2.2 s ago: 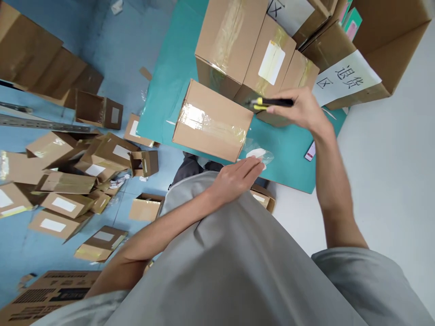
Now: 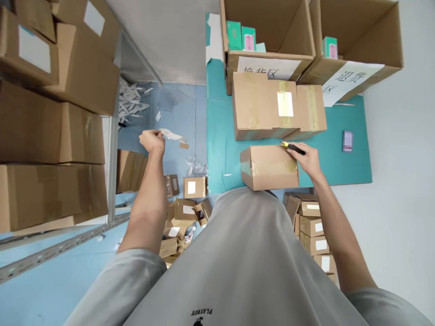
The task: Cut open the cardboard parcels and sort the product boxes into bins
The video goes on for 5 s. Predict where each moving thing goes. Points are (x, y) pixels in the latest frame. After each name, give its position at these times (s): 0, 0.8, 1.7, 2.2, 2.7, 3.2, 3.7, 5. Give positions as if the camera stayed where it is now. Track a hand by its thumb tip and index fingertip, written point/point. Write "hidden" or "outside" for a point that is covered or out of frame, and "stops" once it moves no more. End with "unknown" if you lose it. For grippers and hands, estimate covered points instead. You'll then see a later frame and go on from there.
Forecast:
small taped cardboard parcel: (270, 167) (271, 168) (264, 165) (262, 165) (269, 163) (263, 163) (261, 163) (265, 162)
yellow and black utility knife: (293, 148) (294, 147) (309, 163) (305, 163) (302, 169) (305, 171) (301, 174) (300, 170)
right hand: (287, 150)/(285, 145) (287, 149)/(285, 144) (303, 158)/(299, 163) (306, 165)/(298, 164) (303, 173)/(297, 165) (305, 174)/(301, 167) (301, 178)/(299, 168) (303, 184)/(299, 173)

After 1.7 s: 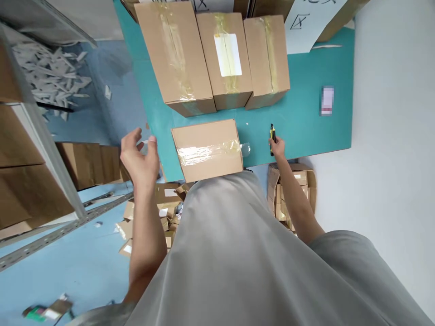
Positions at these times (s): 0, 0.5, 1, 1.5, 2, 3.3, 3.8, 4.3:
yellow and black utility knife: (273, 139) (257, 143) (247, 153) (248, 156) (244, 159) (242, 155) (244, 174) (233, 174)
left hand: (156, 142)/(145, 129) (185, 149)/(175, 142) (229, 146)/(223, 131) (241, 152)/(233, 149) (239, 150)/(235, 143) (237, 152)/(238, 139) (237, 153)/(239, 140) (203, 145)/(201, 128)
right hand: (265, 133)/(264, 139) (254, 146)/(251, 144) (246, 158)/(243, 147) (244, 160)/(245, 150) (242, 164)/(244, 151) (242, 172)/(244, 158) (245, 186)/(246, 171) (235, 192)/(237, 168)

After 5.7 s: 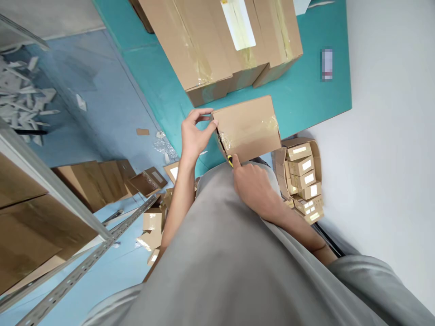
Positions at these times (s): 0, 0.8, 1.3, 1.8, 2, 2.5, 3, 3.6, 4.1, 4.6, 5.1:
small taped cardboard parcel: (247, 129) (219, 143) (215, 125) (256, 112) (259, 111) (260, 111) (257, 110) (258, 109) (259, 110) (251, 114) (237, 116)
yellow and black utility knife: (230, 160) (271, 123) (264, 121) (287, 104) (295, 101) (251, 122) (247, 119) (240, 122) (280, 103) (313, 89) (282, 109)
left hand: (217, 121)/(213, 111) (188, 142)/(175, 140) (179, 146)/(175, 148) (236, 124)/(230, 124) (229, 122)/(219, 121) (238, 132)/(228, 117) (236, 133)/(229, 117) (238, 133)/(228, 117) (238, 131)/(225, 119) (233, 132)/(219, 121) (208, 142)/(192, 133)
right hand: (242, 175)/(236, 155) (264, 122)/(266, 123) (257, 117)/(261, 123) (289, 107)/(285, 101) (294, 105)/(290, 96) (255, 126)/(246, 126) (252, 123)/(243, 126) (255, 120)/(247, 118) (296, 99)/(284, 101) (323, 89)/(313, 89) (276, 107)/(280, 116)

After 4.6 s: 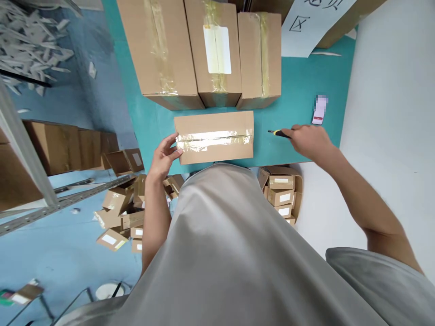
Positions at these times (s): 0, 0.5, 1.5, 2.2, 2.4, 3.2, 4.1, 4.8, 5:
small taped cardboard parcel: (215, 138) (200, 135) (201, 133) (197, 134) (198, 134) (206, 143) (203, 133) (197, 130) (201, 129)
yellow and black utility knife: (280, 134) (248, 142) (234, 135) (172, 156) (168, 156) (174, 169) (245, 145) (236, 132) (240, 145)
left hand: (184, 150)/(178, 134) (162, 151)/(151, 136) (165, 124)/(165, 108) (169, 126)/(169, 111) (168, 127)/(168, 111) (174, 136)/(173, 121) (220, 133)/(218, 120) (231, 134)/(230, 128) (229, 134)/(230, 129)
right hand: (287, 138)/(281, 134) (243, 139)/(246, 148) (231, 140)/(237, 131) (171, 167)/(179, 147) (166, 166)/(175, 147) (179, 192)/(184, 165) (244, 164)/(251, 139) (238, 155)/(241, 128) (241, 168)/(244, 142)

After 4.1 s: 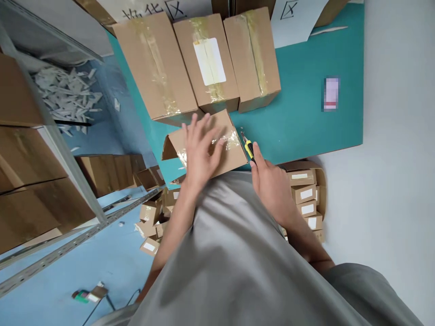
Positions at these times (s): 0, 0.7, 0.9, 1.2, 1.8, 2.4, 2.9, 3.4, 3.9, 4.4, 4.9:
small taped cardboard parcel: (206, 145) (201, 142) (205, 141) (204, 143) (211, 147) (201, 144) (185, 147) (209, 146) (204, 147) (206, 149) (206, 150)
yellow and black utility knife: (249, 149) (238, 137) (244, 149) (248, 154) (258, 140) (245, 141) (233, 144) (248, 135) (204, 146) (181, 154) (171, 158)
left hand: (222, 142)/(219, 129) (233, 140)/(232, 133) (232, 140)/(232, 135) (229, 143)/(229, 132) (192, 162)/(162, 144) (173, 166)/(164, 151) (151, 165)/(147, 150) (182, 152)/(179, 143) (184, 163)/(176, 145) (185, 166)/(179, 148) (184, 167)/(178, 148)
right hand: (251, 168)/(254, 141) (243, 160)/(243, 132) (250, 172)/(249, 145) (251, 170)/(258, 147) (256, 144)/(256, 147) (239, 138)/(241, 148) (230, 139)/(231, 142) (243, 142)/(247, 143) (207, 151)/(211, 143) (186, 157)/(190, 149) (182, 157)/(185, 155)

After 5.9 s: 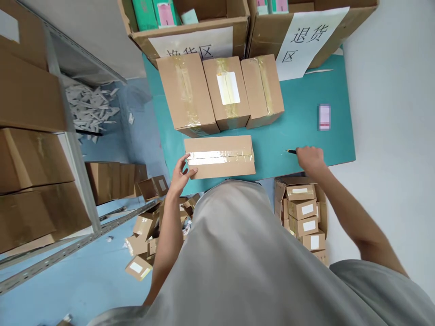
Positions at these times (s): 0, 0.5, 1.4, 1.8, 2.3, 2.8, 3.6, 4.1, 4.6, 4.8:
small taped cardboard parcel: (220, 157) (219, 156) (221, 168) (223, 167) (219, 167) (223, 163) (223, 154) (221, 163) stops
yellow and black utility knife: (292, 151) (267, 151) (265, 160) stops
left hand: (197, 169)/(190, 155) (189, 161)/(186, 158) (212, 188)/(213, 167) (221, 179)/(227, 171) (213, 187)/(200, 165) (215, 177)/(196, 146) (212, 159)/(198, 138) (221, 171)/(202, 146) stops
right hand: (295, 153)/(293, 154) (263, 151)/(261, 147) (237, 161)/(237, 137) (236, 164)/(233, 144) (231, 176)/(230, 159) (259, 175)/(254, 154) (240, 174)/(236, 149) (241, 169)/(242, 149) (236, 158)/(233, 150) (235, 152)/(233, 146)

